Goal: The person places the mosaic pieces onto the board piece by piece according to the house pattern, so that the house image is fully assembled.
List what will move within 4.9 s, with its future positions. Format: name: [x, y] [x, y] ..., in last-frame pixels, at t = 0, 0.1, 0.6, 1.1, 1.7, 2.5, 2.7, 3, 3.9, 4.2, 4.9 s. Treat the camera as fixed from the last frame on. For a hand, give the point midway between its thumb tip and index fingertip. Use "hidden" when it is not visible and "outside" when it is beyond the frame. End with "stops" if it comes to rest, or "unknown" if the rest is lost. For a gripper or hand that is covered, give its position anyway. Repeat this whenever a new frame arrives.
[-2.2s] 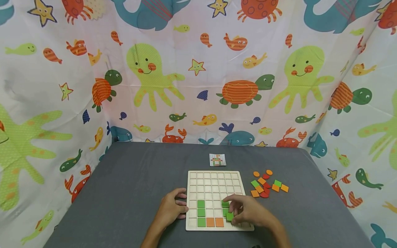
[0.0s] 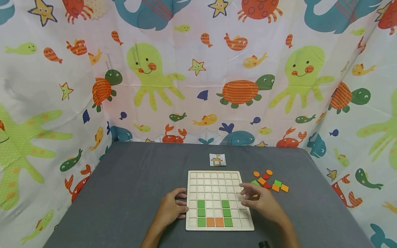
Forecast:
orange square tile: [255, 194] [255, 194] [255, 194] [255, 194] [255, 194] [254, 197] [254, 196] [249, 193] [219, 192] [210, 192] [202, 194]
right hand: [241, 192] [243, 190] [250, 187] [253, 188] [254, 191] [254, 193] [254, 191] [250, 188] [220, 187] [211, 188] [203, 190]

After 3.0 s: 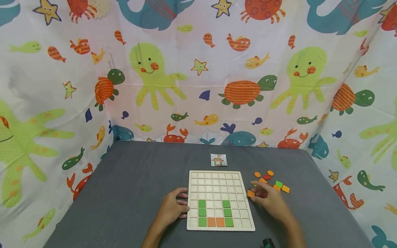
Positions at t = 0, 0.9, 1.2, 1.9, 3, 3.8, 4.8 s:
orange square tile: [251, 194] [221, 192] [211, 192] [203, 194] stops
right hand: [251, 188] [221, 187] [212, 188] [204, 190] [211, 184] [238, 175] [274, 177]

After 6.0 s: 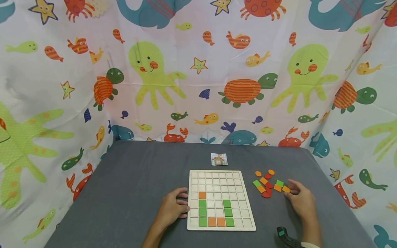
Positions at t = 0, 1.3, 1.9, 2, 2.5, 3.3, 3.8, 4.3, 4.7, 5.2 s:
orange square tile: [286, 189] [256, 178] [237, 180] [234, 182] [220, 189] [212, 195] stops
right hand: [287, 185] [258, 173] [238, 176] [235, 177] [221, 184] [213, 189] [211, 190] [211, 190] [213, 188] [226, 181]

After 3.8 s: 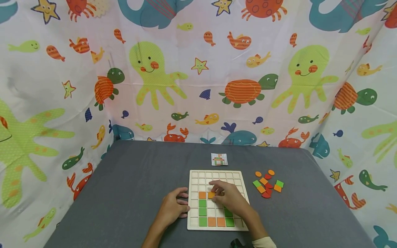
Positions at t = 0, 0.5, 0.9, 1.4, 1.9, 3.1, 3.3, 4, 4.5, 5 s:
right hand: [211, 190] [211, 190] [214, 188] [226, 181] [246, 176] [276, 181] [277, 182] stops

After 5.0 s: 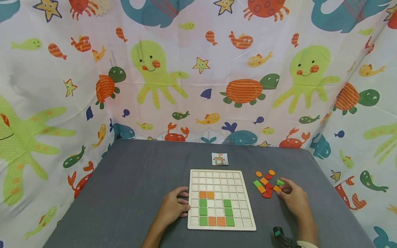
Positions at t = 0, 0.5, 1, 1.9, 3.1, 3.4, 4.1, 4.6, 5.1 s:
orange square tile: [277, 189] [268, 184] [249, 182] [224, 190] [219, 195] stops
right hand: [279, 185] [270, 180] [251, 177] [225, 186] [219, 189] [219, 189] [236, 181] [252, 179] [260, 182]

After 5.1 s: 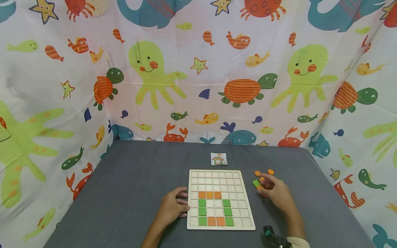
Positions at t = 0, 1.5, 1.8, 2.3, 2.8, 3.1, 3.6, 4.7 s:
orange square tile: [260, 188] [255, 186] [248, 185] [239, 187] [230, 191] [228, 193] [225, 195] [225, 195]
right hand: [259, 182] [256, 180] [250, 180] [241, 181] [231, 185] [229, 187] [226, 188] [240, 182]

